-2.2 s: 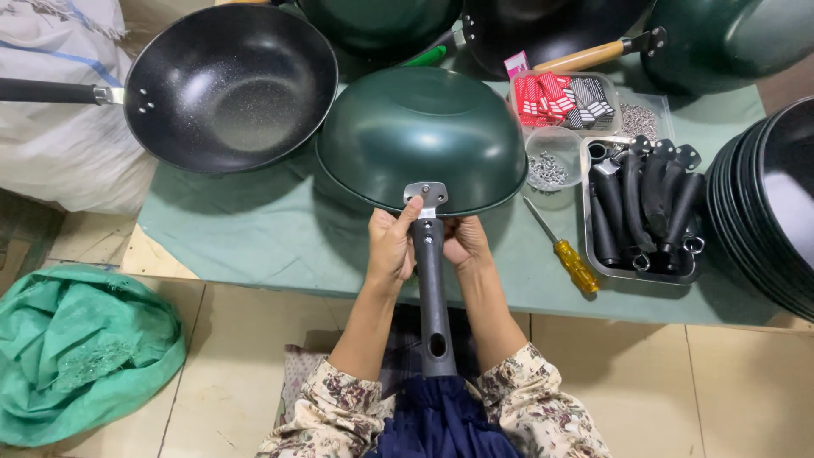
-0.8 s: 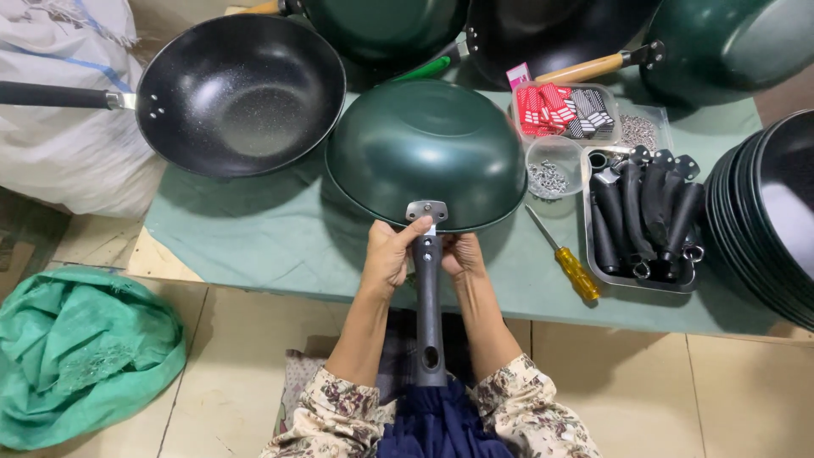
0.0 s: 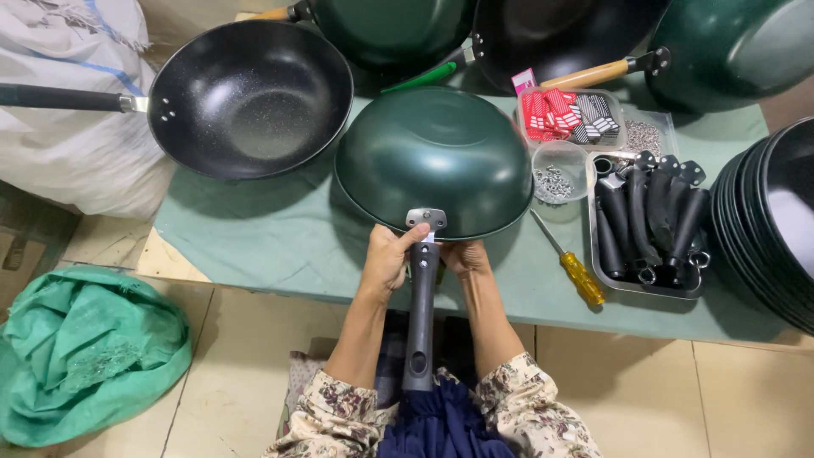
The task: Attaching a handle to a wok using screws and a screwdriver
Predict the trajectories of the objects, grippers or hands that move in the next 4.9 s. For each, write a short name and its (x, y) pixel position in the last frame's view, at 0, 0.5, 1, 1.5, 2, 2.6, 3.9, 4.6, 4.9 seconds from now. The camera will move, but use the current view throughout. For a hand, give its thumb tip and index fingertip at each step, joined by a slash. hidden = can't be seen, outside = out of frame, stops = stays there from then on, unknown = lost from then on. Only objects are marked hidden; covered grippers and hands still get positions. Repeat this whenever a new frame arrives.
black wok handle with metal bracket: (422, 304) (428, 306) (418, 309) (423, 309) (419, 312) (415, 309) (421, 308) (439, 304) (440, 305)
left hand: (433, 226)/(417, 208) (437, 228)/(421, 209) (436, 228)/(419, 207) (438, 230)/(418, 206) (442, 245)/(418, 216) (435, 247)/(407, 219) (437, 241)/(415, 227) (444, 244)/(430, 228) (446, 246)/(432, 231)
right hand: (442, 223)/(445, 203) (433, 232)/(434, 212) (442, 230)/(444, 215) (439, 232)/(443, 215) (439, 229)/(439, 216) (438, 228)/(436, 214) (469, 236)/(455, 253) (490, 244)/(487, 241) (497, 253)/(492, 237)

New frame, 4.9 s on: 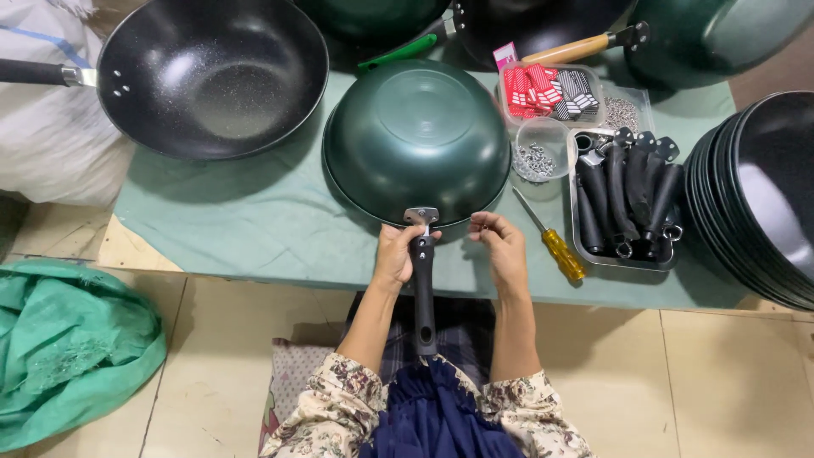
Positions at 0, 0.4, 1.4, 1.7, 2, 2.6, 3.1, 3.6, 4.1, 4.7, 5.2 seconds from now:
right hand: (479, 232)/(475, 216) (453, 228)/(448, 218) (430, 223)/(433, 217) (427, 224)/(433, 219) (427, 223)/(434, 218) (429, 223)/(435, 220) (433, 224)/(433, 220) (426, 224)/(435, 219) (419, 223)/(435, 218) (425, 226)/(435, 218) (427, 225)/(432, 223)

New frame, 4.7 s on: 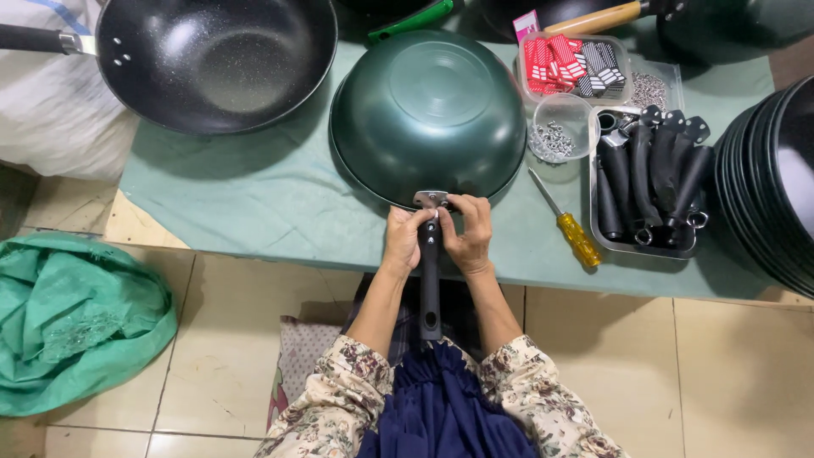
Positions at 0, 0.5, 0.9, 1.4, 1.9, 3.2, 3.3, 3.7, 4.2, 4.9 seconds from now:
black wok handle with metal bracket: (430, 270) (430, 270) (429, 270) (429, 270) (430, 269) (431, 267) (431, 268) (432, 267) (433, 267) (435, 198)
left hand: (437, 209)/(423, 194) (437, 210)/(425, 194) (435, 209)/(422, 195) (440, 209)/(425, 192) (437, 208)/(427, 196) (441, 207)/(427, 192) (441, 207)/(426, 191) (442, 204)/(430, 190) (425, 213)/(408, 198) (469, 172)/(475, 147)
right hand: (439, 206)/(450, 198) (441, 205)/(446, 203) (444, 206)/(447, 203) (444, 204)/(449, 202) (443, 201)/(454, 207) (443, 202)/(450, 204) (444, 202)/(450, 205) (445, 200)/(452, 209) (445, 201)/(450, 204) (507, 187)/(507, 183)

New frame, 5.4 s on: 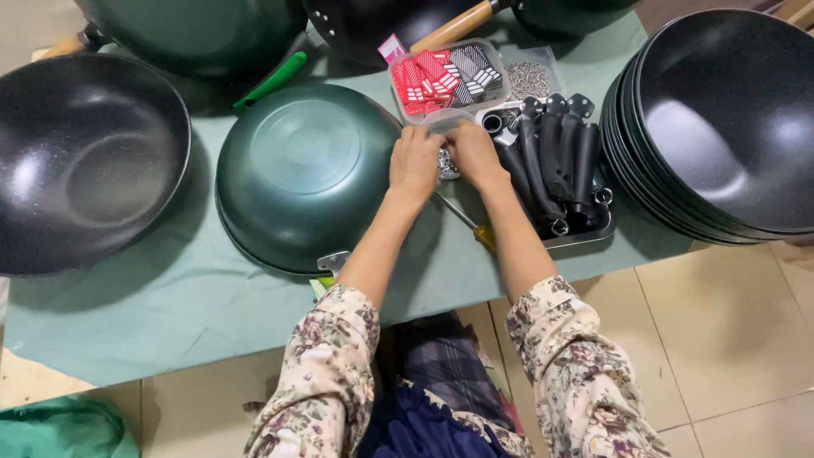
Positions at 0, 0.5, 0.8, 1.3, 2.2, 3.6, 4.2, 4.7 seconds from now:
black wok handle with metal bracket: (334, 263) (334, 263) (334, 263) (334, 263) (334, 263) (361, 323) (355, 328) (353, 330)
left hand: (432, 146)/(441, 147) (431, 138)/(431, 144) (431, 135)/(431, 142) (431, 126)/(431, 128) (346, 276)/(347, 267) (316, 252)/(314, 254) (317, 251)/(319, 254) (312, 252)/(305, 254)
right hand: (447, 141)/(445, 146) (442, 142)/(445, 147) (444, 140)/(445, 147) (441, 139)/(443, 136) (392, 230)/(383, 230) (349, 266)/(349, 255) (350, 250)/(342, 235) (352, 248)/(345, 231)

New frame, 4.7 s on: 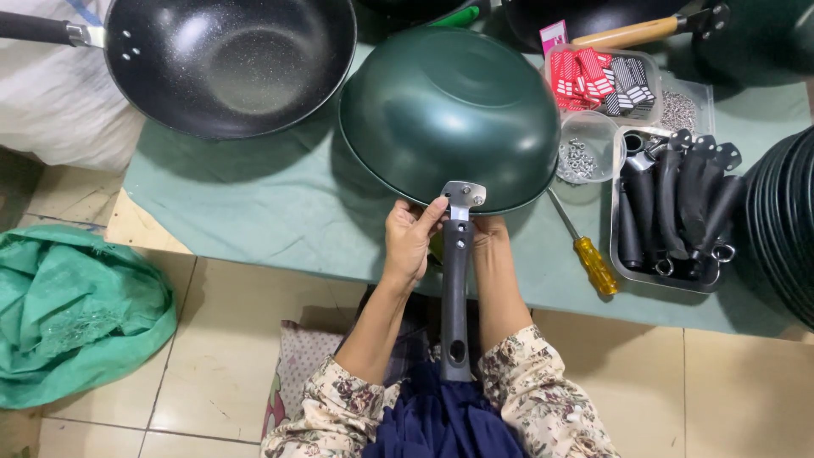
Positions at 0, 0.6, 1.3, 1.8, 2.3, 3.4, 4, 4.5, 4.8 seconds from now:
left hand: (445, 199)/(433, 198) (445, 197)/(431, 196) (440, 206)/(434, 207) (437, 216)/(431, 216) (437, 219)/(433, 221) stops
right hand: (454, 211)/(451, 192) (462, 203)/(459, 184) (466, 209)/(464, 191) (474, 227)/(470, 221) (528, 241)/(515, 227) (435, 223)/(429, 218) (433, 219)/(435, 224) stops

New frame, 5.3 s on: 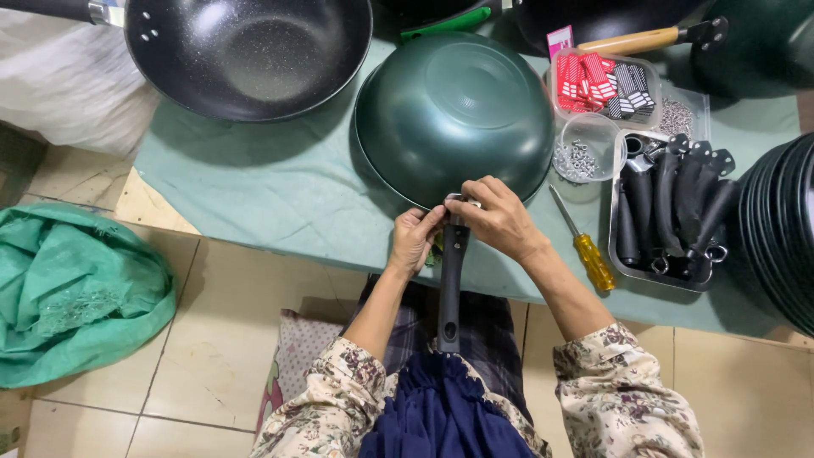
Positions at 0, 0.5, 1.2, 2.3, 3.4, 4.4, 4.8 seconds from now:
right hand: (454, 201)/(450, 206) (456, 205)/(447, 205) (447, 209)/(440, 203) (448, 209)/(453, 204) (470, 206)/(470, 216) (468, 206)/(447, 203) (462, 206)/(443, 204)

